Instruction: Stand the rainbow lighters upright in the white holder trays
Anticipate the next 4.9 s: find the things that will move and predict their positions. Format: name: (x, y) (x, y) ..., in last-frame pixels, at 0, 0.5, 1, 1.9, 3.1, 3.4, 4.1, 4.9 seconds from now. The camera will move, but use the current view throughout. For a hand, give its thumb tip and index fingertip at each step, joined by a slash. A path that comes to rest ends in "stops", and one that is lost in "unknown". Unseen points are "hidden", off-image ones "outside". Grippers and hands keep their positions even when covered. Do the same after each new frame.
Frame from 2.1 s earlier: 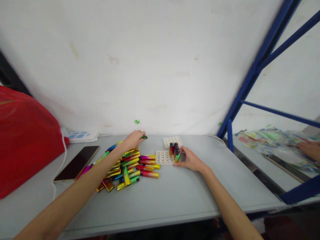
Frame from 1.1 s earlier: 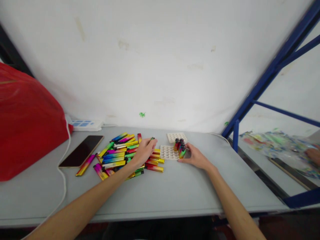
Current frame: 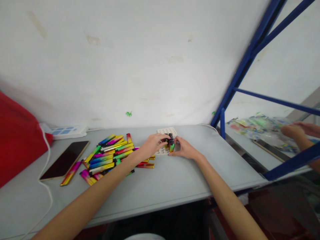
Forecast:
red-gold lighter: (130, 139) (130, 139) (133, 134) (144, 140) (167, 142) stops
magenta-gold lighter: (143, 149) (143, 149) (143, 149) (143, 149) (143, 149) (143, 149) (141, 139) (143, 144)
left hand: (168, 143)/(171, 140) (163, 138)/(160, 133) (136, 135)/(134, 130) (146, 136)/(145, 144) (167, 147)/(167, 138) (145, 147)/(145, 144) (145, 133)/(144, 134) (144, 138)/(146, 145)

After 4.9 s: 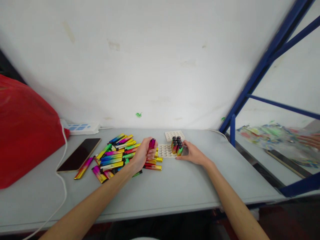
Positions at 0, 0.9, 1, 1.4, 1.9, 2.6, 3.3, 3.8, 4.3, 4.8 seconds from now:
magenta-gold lighter: (151, 145) (177, 147) stops
silver-gold lighter: hidden hidden hidden (151, 149) (151, 149) (148, 141) (142, 141) (146, 141) (167, 139) (169, 143)
left hand: (154, 139)/(155, 146) (179, 151)/(180, 146) (178, 151)/(180, 144) (149, 141)/(147, 143) (149, 148)/(148, 146) (149, 138)/(148, 138) (145, 135)/(143, 143) (150, 135)/(151, 140) (167, 137)/(169, 138) (170, 144)/(172, 141)

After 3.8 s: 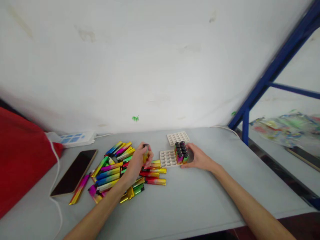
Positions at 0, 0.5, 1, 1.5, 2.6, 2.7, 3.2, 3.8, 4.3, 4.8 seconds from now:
silver-gold lighter: (146, 153) (170, 147) (173, 149) (173, 148) (173, 148) (173, 148) (173, 148) hidden hidden hidden
red-gold lighter: hidden hidden hidden (151, 166) (138, 158) (137, 159) (145, 154) (173, 150) stops
left hand: (149, 147)/(151, 152) (170, 147)/(172, 146) (174, 152)/(176, 147) (148, 170)/(150, 167) (140, 151)/(139, 164) (140, 153)/(138, 164) (149, 152)/(151, 156) (175, 154)/(178, 152) (167, 157)/(168, 148) (152, 168)/(151, 165)

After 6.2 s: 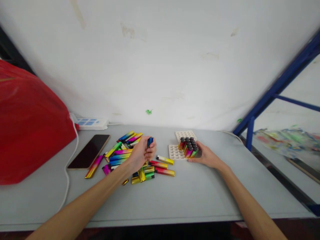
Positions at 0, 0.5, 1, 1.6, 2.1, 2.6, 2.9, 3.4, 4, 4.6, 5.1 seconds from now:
blue-gold lighter: (150, 143) (168, 143) (182, 143) (182, 146) (182, 146) (182, 146) (182, 146) hidden hidden hidden hidden
silver-gold lighter: (165, 160) (165, 160) (165, 160) (165, 160) (158, 145) (157, 145) (157, 145) (180, 148) stops
red-gold lighter: (159, 165) (159, 165) (159, 165) (159, 165) (159, 165) (159, 165) (159, 165) (159, 165) (159, 165) (159, 165) (162, 149)
left hand: (152, 138)/(151, 147) (171, 145)/(171, 144) (185, 147)/(186, 145) (162, 158)/(163, 155) (162, 136)/(161, 137) (160, 138)/(159, 148) (160, 140)/(159, 148) (184, 145)/(184, 144) (185, 151)/(186, 146) (153, 157)/(153, 154) (164, 153)/(164, 152)

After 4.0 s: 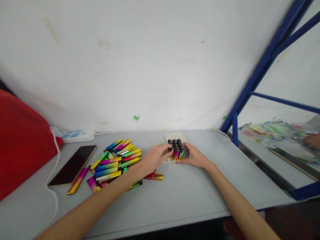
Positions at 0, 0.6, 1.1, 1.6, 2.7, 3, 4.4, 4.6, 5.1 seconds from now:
red-gold lighter: (148, 170) (148, 170) (150, 155) (151, 152) (161, 151) (172, 153) (170, 154) stops
silver-gold lighter: hidden hidden hidden hidden hidden hidden (123, 150) (124, 150) (143, 132)
left hand: (173, 154)/(174, 149) (140, 164)/(141, 161) (151, 158)/(151, 157) (156, 145)/(155, 152) (162, 149)/(162, 152) (171, 154)/(172, 152) (126, 152)/(124, 153) (127, 149)/(125, 150) (146, 126)/(146, 129)

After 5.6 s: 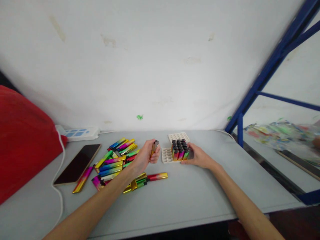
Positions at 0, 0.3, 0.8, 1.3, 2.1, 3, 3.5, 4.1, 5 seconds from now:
white holder tray: (174, 155) (174, 156) (174, 156) (174, 156) (168, 157) (166, 155) stops
silver-gold lighter: (154, 148) (155, 149) (158, 146) (164, 144) (162, 146) stops
silver-gold lighter: hidden hidden hidden hidden hidden (129, 147) (139, 141) (149, 147) (149, 149)
left hand: (157, 141)/(157, 152) (157, 144)/(157, 153) (161, 140)/(160, 149) (167, 139)/(167, 143) (163, 145)/(165, 143) (129, 152)/(126, 155) (141, 136)/(139, 141) (151, 140)/(152, 151) (152, 144)/(151, 152)
right hand: (181, 163)/(184, 150) (181, 163)/(183, 150) (181, 163)/(185, 151) (181, 163)/(185, 151) (175, 165)/(179, 153) (173, 163)/(177, 149) stops

